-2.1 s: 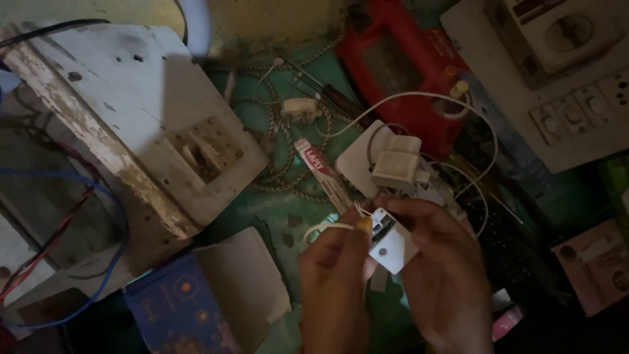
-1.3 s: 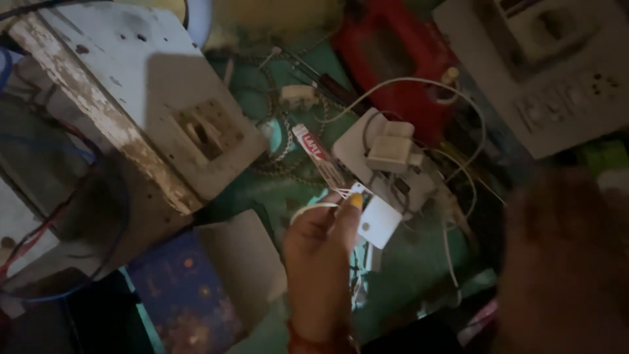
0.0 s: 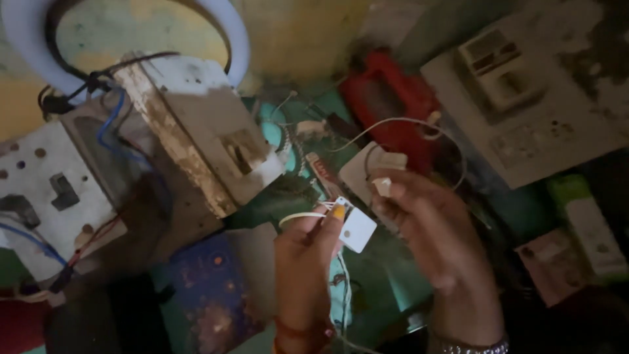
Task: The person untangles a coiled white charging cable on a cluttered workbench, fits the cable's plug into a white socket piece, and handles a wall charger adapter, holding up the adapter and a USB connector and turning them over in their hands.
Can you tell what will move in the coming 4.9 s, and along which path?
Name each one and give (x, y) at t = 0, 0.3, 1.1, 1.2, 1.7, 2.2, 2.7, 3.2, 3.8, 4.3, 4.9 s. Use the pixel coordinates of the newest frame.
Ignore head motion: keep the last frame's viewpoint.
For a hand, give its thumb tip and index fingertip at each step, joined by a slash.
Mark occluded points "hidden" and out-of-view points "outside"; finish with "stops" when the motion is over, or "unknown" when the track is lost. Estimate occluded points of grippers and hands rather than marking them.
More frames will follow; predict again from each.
white plastic controller box: (355, 227) (349, 230) (357, 225) (357, 224) (353, 223) (354, 221) (350, 214) (351, 212) (350, 212) (358, 211) (354, 218)
small white plastic cover: (381, 186) (385, 194) (366, 202) (364, 202) (354, 204) (359, 205) (361, 200) (359, 200) (356, 200) (363, 203) (341, 200)
left hand: (335, 210)/(348, 216) (333, 215)/(341, 228) (338, 214)/(345, 217) (339, 215)/(345, 220) (340, 213)/(348, 211) (342, 215)/(350, 208) (340, 229)/(351, 214) (344, 227)/(354, 222) (341, 230)/(354, 224) (345, 226)/(360, 217) (331, 212)/(343, 214)
right hand: (399, 181)/(381, 173) (399, 183)/(375, 188) (387, 197)/(367, 193) (384, 200)/(365, 195) (367, 211)/(358, 198) (363, 224)/(360, 195) (360, 216)/(359, 186) (357, 214)/(356, 184) (365, 225)/(360, 188) (357, 217)/(378, 172) (371, 193)/(367, 179)

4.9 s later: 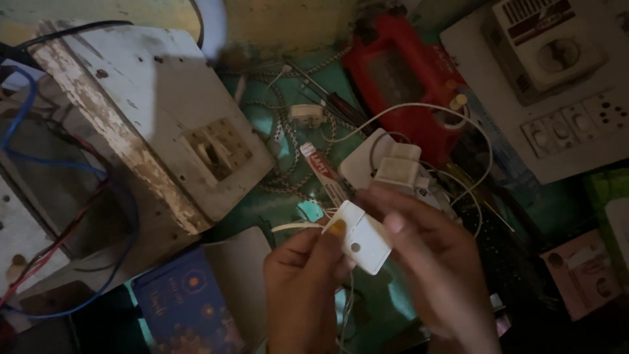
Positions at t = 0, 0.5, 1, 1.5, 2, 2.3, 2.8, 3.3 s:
white plastic controller box: (363, 240) (369, 246) (372, 250) (372, 251) (371, 246) (371, 247) (358, 238) (343, 225)
small white plastic cover: (347, 216) (356, 221) (359, 225) (359, 227) (357, 224) (358, 226) (344, 218) (330, 210)
left hand: (334, 231)/(348, 233) (347, 235)/(360, 246) (349, 238)/(361, 256) (351, 242)/(361, 247) (355, 241)/(363, 243) (358, 242)/(364, 254) (331, 230)/(348, 226) (310, 224)/(331, 217)
right hand: (386, 213)/(380, 188) (387, 217)/(374, 213) (384, 219)/(373, 210) (399, 217)/(377, 215) (405, 219)/(376, 211) (402, 218)/(376, 207) (393, 214)/(372, 201) (346, 259)/(351, 198)

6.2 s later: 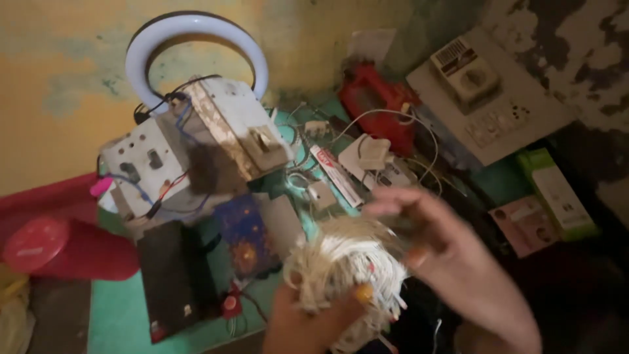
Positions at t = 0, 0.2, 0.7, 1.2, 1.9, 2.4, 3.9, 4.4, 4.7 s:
coiled white cable bundle: (344, 275) (303, 192) (312, 215) (319, 232) (310, 156) (336, 201) (329, 213) (292, 189) (305, 178)
left hand: (362, 296)/(354, 249) (309, 213)/(301, 178) unknown
right hand: (384, 247)/(371, 207) (399, 174)/(368, 153) (345, 217)/(336, 200) (379, 208)/(367, 205) (348, 176)/(334, 171) (364, 206)/(359, 187) (347, 215)/(350, 182) (339, 196)/(336, 178) (328, 209)/(340, 180)

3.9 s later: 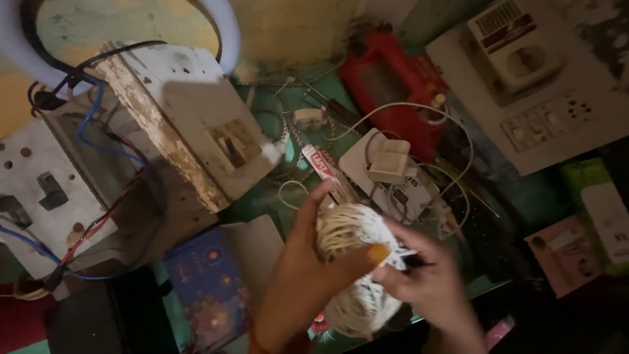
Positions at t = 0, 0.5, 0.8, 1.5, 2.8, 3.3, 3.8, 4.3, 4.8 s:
white plastic controller box: hidden hidden hidden hidden hidden hidden (378, 238) (367, 308) (354, 279)
coiled white cable bundle: (357, 267) (303, 232) (320, 211) (353, 293) hidden hidden hidden (228, 208) (279, 199)
left hand: (366, 242)/(337, 186) (269, 198)/(270, 190) (288, 200)/(276, 177) (370, 299)/(365, 238) unknown
right hand: (378, 263)/(381, 212) (372, 243)/(361, 206) (351, 254)/(364, 203) (370, 303)/(358, 239) (335, 287)/(330, 221) (292, 305)/(285, 237) (372, 249)/(367, 217) (386, 322)/(355, 264) (361, 241)/(339, 234)

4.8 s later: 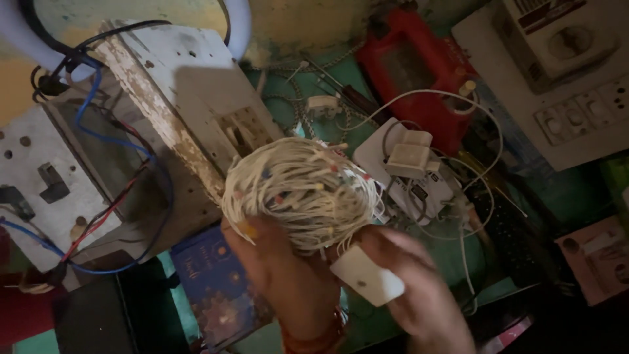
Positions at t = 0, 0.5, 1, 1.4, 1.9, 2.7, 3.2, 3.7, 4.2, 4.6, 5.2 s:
white plastic controller box: (369, 275) (401, 258) (433, 278) (450, 247) (400, 222) (351, 206) (311, 214) (350, 243) (395, 275) (326, 252) (410, 319)
coiled white cable bundle: (300, 195) (352, 194) (375, 233) (377, 214) (371, 185) (334, 169) (327, 166) (444, 315) (401, 236) (355, 194) (429, 290)
left hand: (254, 214)/(246, 188) (339, 213)/(299, 165) (368, 262)/(353, 219) (363, 224)/(362, 200) (400, 232)/(365, 172) (346, 207)/(338, 167) (301, 214)/(325, 179) unknown
right hand: (381, 240)/(358, 231) (413, 222)/(388, 194) (443, 253)/(416, 198) (502, 212)/(448, 182) (492, 225)/(443, 165) (422, 241)/(428, 195) (435, 293)/(424, 304) (461, 245)/(462, 261) (466, 319)/(432, 300) (462, 283)/(462, 316) (466, 263)/(456, 266)

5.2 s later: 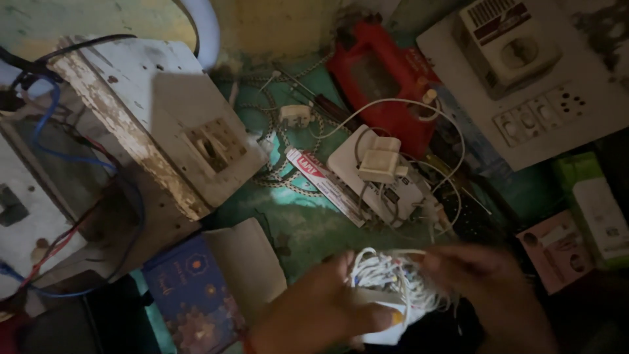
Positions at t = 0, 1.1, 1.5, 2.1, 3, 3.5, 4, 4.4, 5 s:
white plastic controller box: (381, 316) (297, 252) (355, 299) (301, 263) (265, 209) stops
coiled white cable bundle: (401, 285) (358, 202) (353, 270) (364, 243) (312, 203) (304, 206) (310, 205) stops
left hand: (389, 312)/(391, 264) (273, 229)/(310, 201) (356, 288)/(353, 246) (283, 238)/(316, 225) (241, 210)/(252, 211) (309, 261)/(296, 250) (318, 254)/(321, 248) (315, 253)/(328, 234) (318, 244)/(327, 227)
right hand: (437, 257)/(429, 260) (441, 228)/(424, 235) (425, 266)/(410, 266) (408, 266)/(387, 214) (311, 195)/(314, 199) (307, 203)/(322, 189) (355, 210)/(356, 204) (354, 263)/(340, 249) (354, 252)/(334, 244)

